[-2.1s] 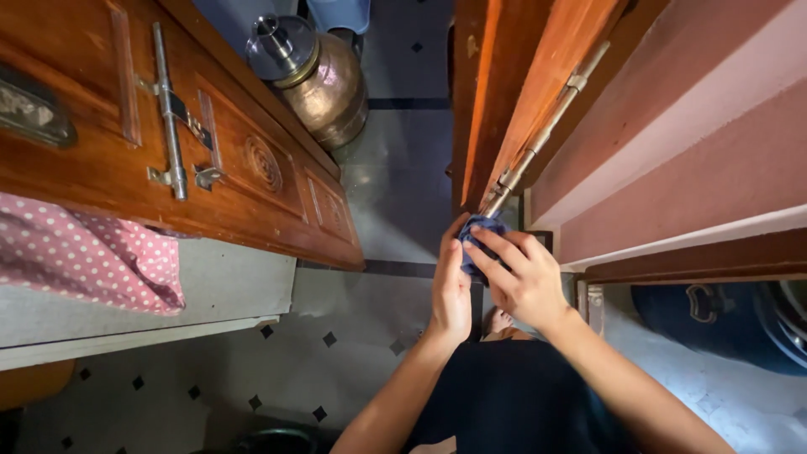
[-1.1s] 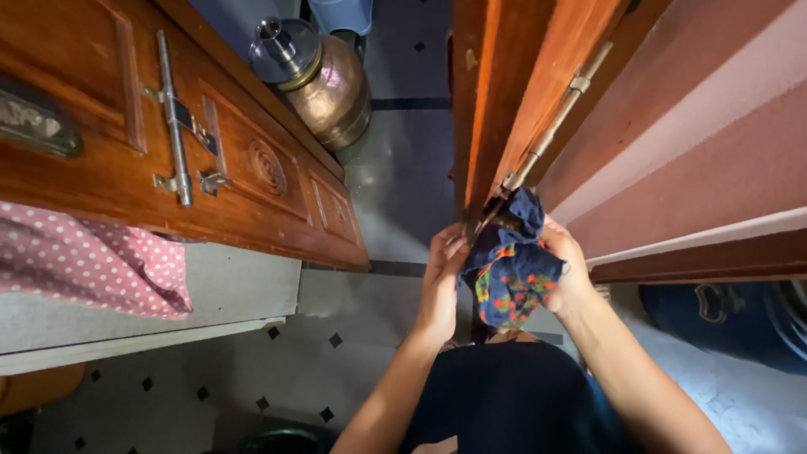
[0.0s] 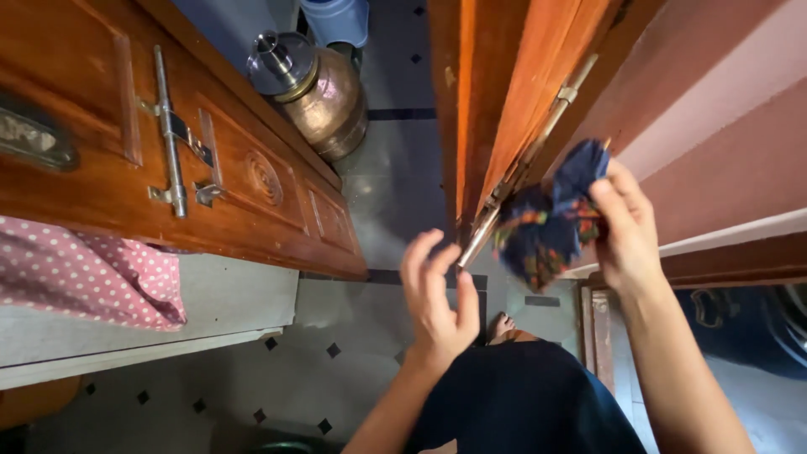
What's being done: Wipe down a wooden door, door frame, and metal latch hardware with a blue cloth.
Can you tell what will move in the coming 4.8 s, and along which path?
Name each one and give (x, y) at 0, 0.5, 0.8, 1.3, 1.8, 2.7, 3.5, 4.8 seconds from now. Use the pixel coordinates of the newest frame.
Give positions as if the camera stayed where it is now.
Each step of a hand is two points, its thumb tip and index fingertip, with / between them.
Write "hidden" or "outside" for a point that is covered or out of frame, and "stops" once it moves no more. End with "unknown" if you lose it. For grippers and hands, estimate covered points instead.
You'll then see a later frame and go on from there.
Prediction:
blue floral cloth: (552, 221) (552, 147) (554, 127) (522, 165) (605, 88) (547, 155) (526, 194) (478, 228)
plain-panelled wooden door with sliding bolt: (511, 107) (495, 98) (477, 96) (442, 76) (430, 76) (445, 68) (496, 82) (504, 97)
left hand: (459, 267)/(441, 242) (538, 253)/(524, 207) (538, 244)/(524, 201) (544, 233)/(533, 199) (578, 204)/(567, 160) (573, 220)/(580, 195) (471, 256)/(466, 239) (442, 245)/(465, 226)
right hand: (604, 179)/(581, 165) (570, 173)/(555, 144) (578, 150)/(558, 122) (543, 193)/(527, 173) (622, 118)/(611, 80) (570, 169)/(550, 140) (537, 221)/(514, 189) (494, 252)/(474, 228)

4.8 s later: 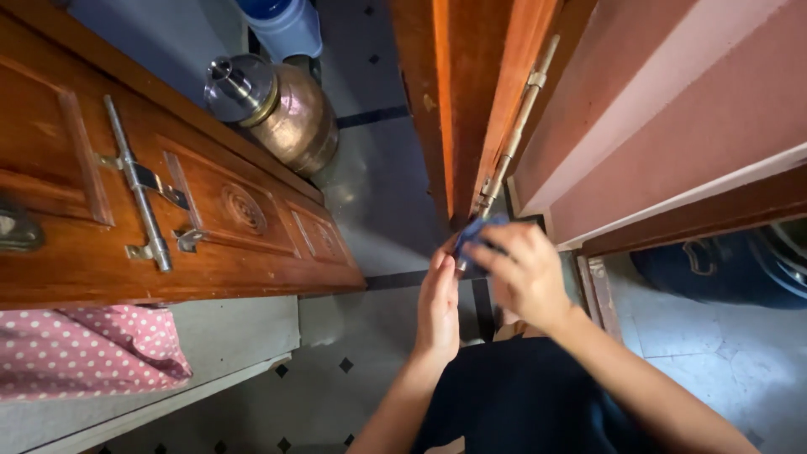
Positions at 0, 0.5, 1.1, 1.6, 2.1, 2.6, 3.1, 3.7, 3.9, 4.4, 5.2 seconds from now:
blue floral cloth: (478, 238) (488, 284) (504, 276) (500, 307) (494, 281) (513, 265) (508, 265) (514, 262) (490, 245) (473, 247) (539, 110)
plain-panelled wooden door with sliding bolt: (482, 107) (485, 118) (496, 119) (489, 115) (484, 113) (474, 122) (474, 122) (474, 122) (474, 122) (472, 123) (473, 105)
left hand: (444, 260)/(463, 236) (457, 259)/(448, 238) (465, 259)/(453, 236) (465, 257)/(453, 232) (467, 280)/(447, 241) (482, 296)/(504, 270) (515, 295)/(508, 292) (491, 306)/(497, 265) (454, 283)/(455, 260) (421, 270)/(451, 250) (512, 237)/(507, 196)
right hand: (498, 259)/(474, 240) (496, 255)/(486, 217) (505, 249)/(496, 231) (500, 265)/(480, 247) (513, 263)/(487, 238) (543, 258)/(534, 226) (535, 283)/(508, 261) (511, 290)/(497, 261) (489, 273)/(492, 245) (488, 270)/(466, 243) (548, 145)/(524, 112)

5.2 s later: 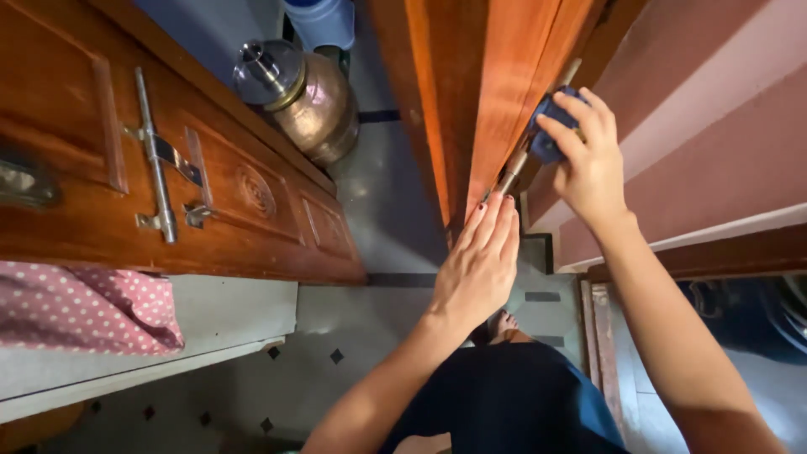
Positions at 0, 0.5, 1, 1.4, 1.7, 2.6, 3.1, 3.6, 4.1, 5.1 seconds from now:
blue floral cloth: (552, 126) (552, 127) (525, 166) (535, 150) (545, 129) (512, 185) (502, 203) (548, 142) (568, 94) (545, 168)
plain-panelled wooden door with sliding bolt: (485, 113) (473, 97) (459, 94) (465, 100) (460, 104) (467, 95) (476, 94) (451, 79) (412, 59) (441, 53)
left hand: (509, 250)/(509, 209) (517, 250)/(511, 212) (518, 254)/(510, 214) (519, 256)/(510, 220) (518, 256)/(508, 223) (501, 270)/(503, 239) (493, 277)/(494, 263) (530, 257)/(531, 213) (555, 216)/(538, 165) (508, 288)/(508, 246)
right hand: (559, 162)/(536, 127) (559, 156)/(541, 124) (524, 174)/(520, 160) (533, 167)/(534, 156) (533, 164)/(537, 155) (515, 195)/(519, 184) (495, 226)/(500, 218) (539, 176)/(537, 163) (566, 110)/(562, 94) (539, 179)/(547, 145)

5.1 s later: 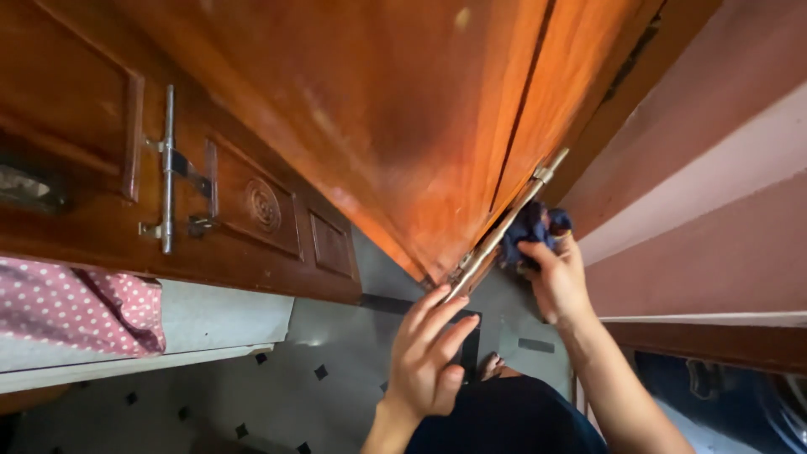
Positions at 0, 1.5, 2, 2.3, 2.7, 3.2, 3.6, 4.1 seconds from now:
blue floral cloth: (531, 235) (475, 319) (426, 344) (421, 349) (458, 329) (492, 235) (512, 215) (504, 245)
plain-panelled wooden door with sliding bolt: (422, 132) (499, 190) (489, 185) (485, 182) (466, 172) (418, 144) (399, 134) (401, 146)
left hand: (462, 364)/(473, 317) (391, 298)/(418, 271) (395, 299)/(416, 274) (399, 297)/(414, 274) (392, 308)/(383, 275) (457, 326)/(462, 305) (452, 313)/(452, 291) (452, 297)/(436, 295)
right hand: (524, 245)/(536, 213) (470, 330)/(469, 312) (424, 363)/(421, 340) (414, 374)/(410, 354) (453, 349)/(447, 325) (492, 265)/(484, 233) (510, 244)/(506, 225) (511, 269)/(512, 259)

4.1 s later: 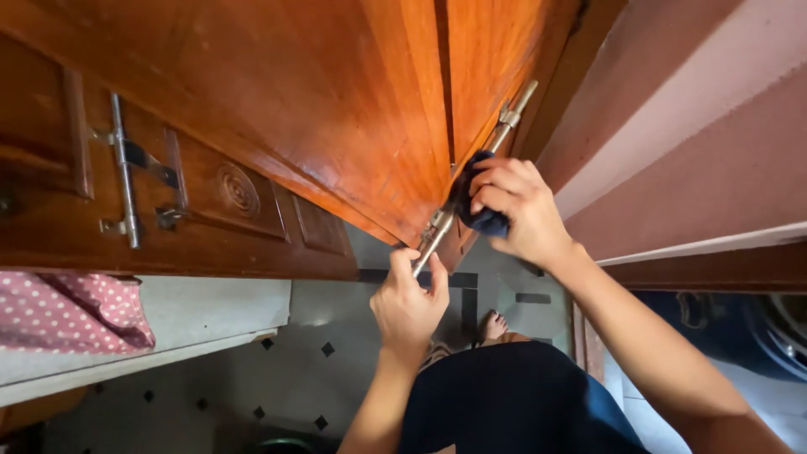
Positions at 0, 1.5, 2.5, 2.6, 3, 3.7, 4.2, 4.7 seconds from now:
blue floral cloth: (478, 197) (493, 164) outside outside outside outside (785, 239) (769, 238)
plain-panelled wooden door with sliding bolt: (372, 113) (389, 116) (410, 90) stops
left hand: (432, 255)/(415, 254) (428, 247)/(417, 260) (696, 295)/(717, 280) (727, 283)/(754, 260) (771, 220)/(775, 182) (803, 188)/outside (793, 174)/(788, 183) (804, 172)/(781, 186)
right hand: (487, 220)/(486, 209) (498, 188)/(495, 182) outside outside outside outside (794, 262)/(786, 234) (768, 259)/(768, 231)

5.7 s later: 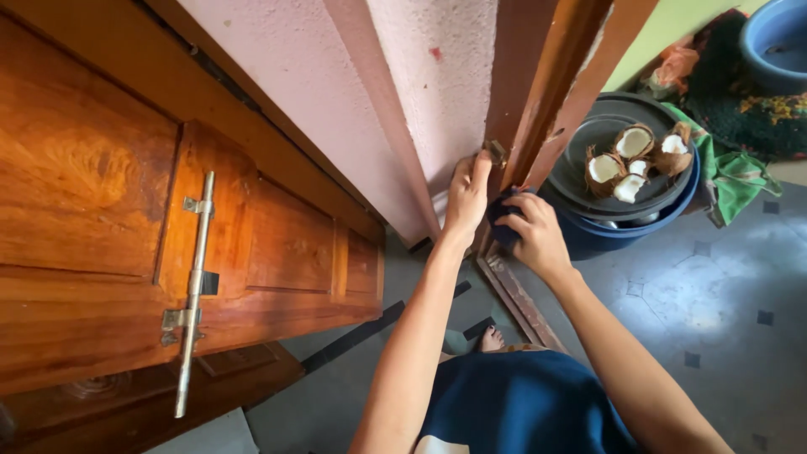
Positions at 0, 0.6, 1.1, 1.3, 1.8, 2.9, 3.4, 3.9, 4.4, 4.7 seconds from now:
blue floral cloth: (506, 216) (535, 192) (513, 193) (496, 184) (503, 188) (540, 178) (534, 179) (503, 195) (506, 197) (516, 177)
left hand: (481, 154)/(488, 159) (480, 157)/(487, 161) (478, 155)/(484, 164) (472, 157)/(483, 161) (477, 165)/(483, 166) (477, 168)/(486, 177) (478, 168)/(490, 164) (478, 166)/(491, 174) (477, 172)/(488, 168) (475, 175)/(489, 180)
right hand: (513, 234)/(498, 220) (536, 222)/(522, 200) (520, 223)/(504, 201) (503, 208)/(490, 185) (514, 215)/(503, 186) (530, 194)/(564, 152) (525, 196)/(562, 154) (505, 215)/(517, 178) (502, 214)/(525, 197) (516, 192)/(549, 187)

